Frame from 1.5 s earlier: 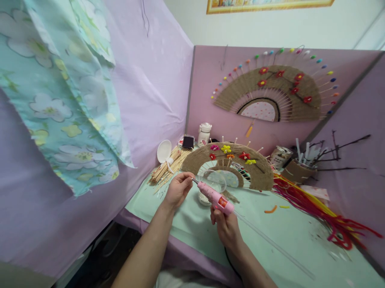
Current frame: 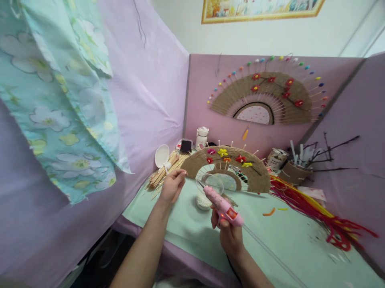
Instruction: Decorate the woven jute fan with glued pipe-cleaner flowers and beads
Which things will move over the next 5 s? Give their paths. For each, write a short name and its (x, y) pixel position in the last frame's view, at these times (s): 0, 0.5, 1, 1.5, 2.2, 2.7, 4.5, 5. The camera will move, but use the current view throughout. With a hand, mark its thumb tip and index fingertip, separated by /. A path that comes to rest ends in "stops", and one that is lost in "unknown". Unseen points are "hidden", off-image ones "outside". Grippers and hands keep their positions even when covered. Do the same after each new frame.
pink hot glue gun: hidden (225, 205) (223, 205) (221, 204) (219, 203) stops
small white bead: (185, 171) (186, 148) (188, 149) (189, 150) (189, 149) (188, 149) hidden hidden
left hand: (187, 171)/(185, 171) (188, 148)/(186, 148) (191, 149)/(188, 149) (191, 149)/(189, 150) (190, 150)/(189, 150) (189, 149)/(189, 148) (190, 152)/(189, 149) (183, 149)/(182, 148)

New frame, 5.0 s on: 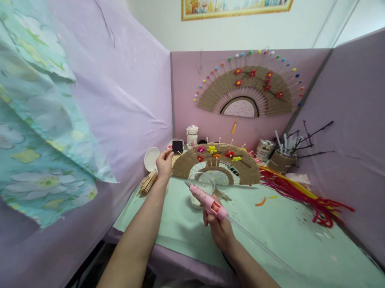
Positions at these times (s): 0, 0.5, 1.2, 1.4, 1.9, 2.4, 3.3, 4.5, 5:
small white bead: hidden hidden hidden hidden hidden (174, 177) (177, 185) stops
left hand: (172, 151)/(171, 150) (166, 168)/(164, 160) unknown

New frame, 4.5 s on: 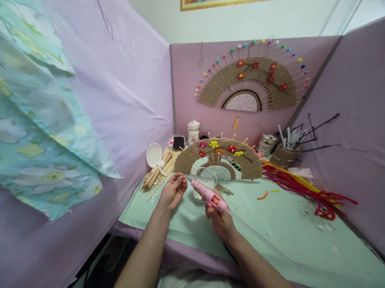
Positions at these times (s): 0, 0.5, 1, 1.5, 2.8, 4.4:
small white bead: (182, 176) (181, 178) (182, 181) (182, 182) (182, 181) (173, 154)
left hand: (184, 176)/(180, 175) (182, 179)/(181, 179) (182, 181)/(180, 183) (182, 181)/(181, 183) (182, 181)/(180, 184) (177, 153)/(173, 153)

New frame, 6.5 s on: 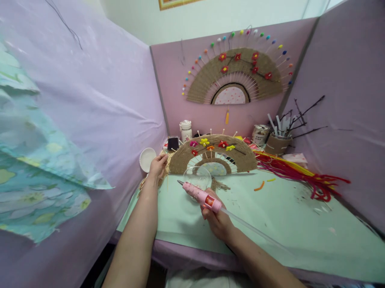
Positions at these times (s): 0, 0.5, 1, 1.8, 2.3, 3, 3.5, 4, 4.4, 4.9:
pink hot glue gun: (203, 197) (203, 197) (203, 197) (203, 197) (207, 198) (266, 179) (262, 178) (258, 179) (256, 181) (250, 181)
left hand: (169, 155)/(167, 155) (169, 156)/(167, 156) (169, 156)/(167, 156) (169, 155)/(167, 156) (162, 151)/(160, 151) (200, 181)/(201, 187) (201, 192)/(200, 192) (203, 193)/(201, 191) (197, 185)/(200, 188) (192, 161)/(190, 162)
right hand: (203, 207)/(205, 213) (201, 205)/(206, 214) (202, 205)/(206, 214) (202, 205)/(206, 213) (207, 206)/(203, 208) (268, 185)/(248, 183) (266, 185)/(246, 184) (263, 185)/(242, 185) (259, 186)/(241, 187) (254, 187)/(237, 188)

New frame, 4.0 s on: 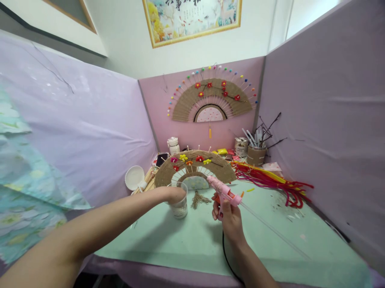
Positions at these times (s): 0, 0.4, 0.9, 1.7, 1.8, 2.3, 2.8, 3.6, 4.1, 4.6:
pink hot glue gun: (224, 191) (222, 192) (219, 193) (182, 206) (181, 207) (181, 211) (183, 212) (179, 214) (179, 215) (177, 218)
small white bead: hidden hidden (168, 177) (158, 200) (158, 202) (158, 202) (158, 203) (159, 205) (158, 206) (157, 209)
left hand: (184, 209)/(181, 206) (177, 201)/(179, 203) (169, 177)/(167, 178) (159, 201)/(157, 197) (158, 202)/(156, 198) (159, 203)/(157, 199) (158, 202)/(157, 199) (157, 205)/(155, 202) (157, 205)/(154, 208) (155, 207)/(155, 212)
right hand: (225, 196)/(213, 197) (223, 197)/(212, 200) (219, 198)/(209, 201) (179, 213)/(178, 220) (178, 216)/(178, 220) (178, 219)/(179, 214) (179, 220)/(181, 213) (176, 222)/(177, 223) (176, 223)/(177, 225) (174, 227)/(175, 228)

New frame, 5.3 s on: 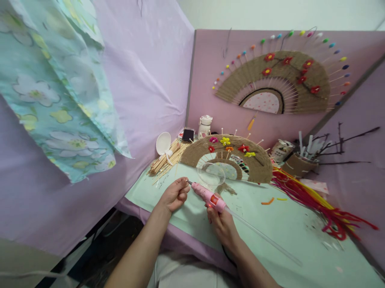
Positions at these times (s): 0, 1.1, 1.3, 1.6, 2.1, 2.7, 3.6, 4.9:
pink hot glue gun: (209, 197) (208, 196) (208, 196) (208, 196) (224, 203) (222, 201) stops
small white bead: (187, 181) (187, 181) (187, 181) (187, 180) (180, 146) stops
left hand: (188, 179)/(185, 182) (188, 179)/(186, 182) (188, 180)/(186, 182) (187, 178)/(185, 182) (182, 148)/(176, 150) (184, 146)/(178, 149) stops

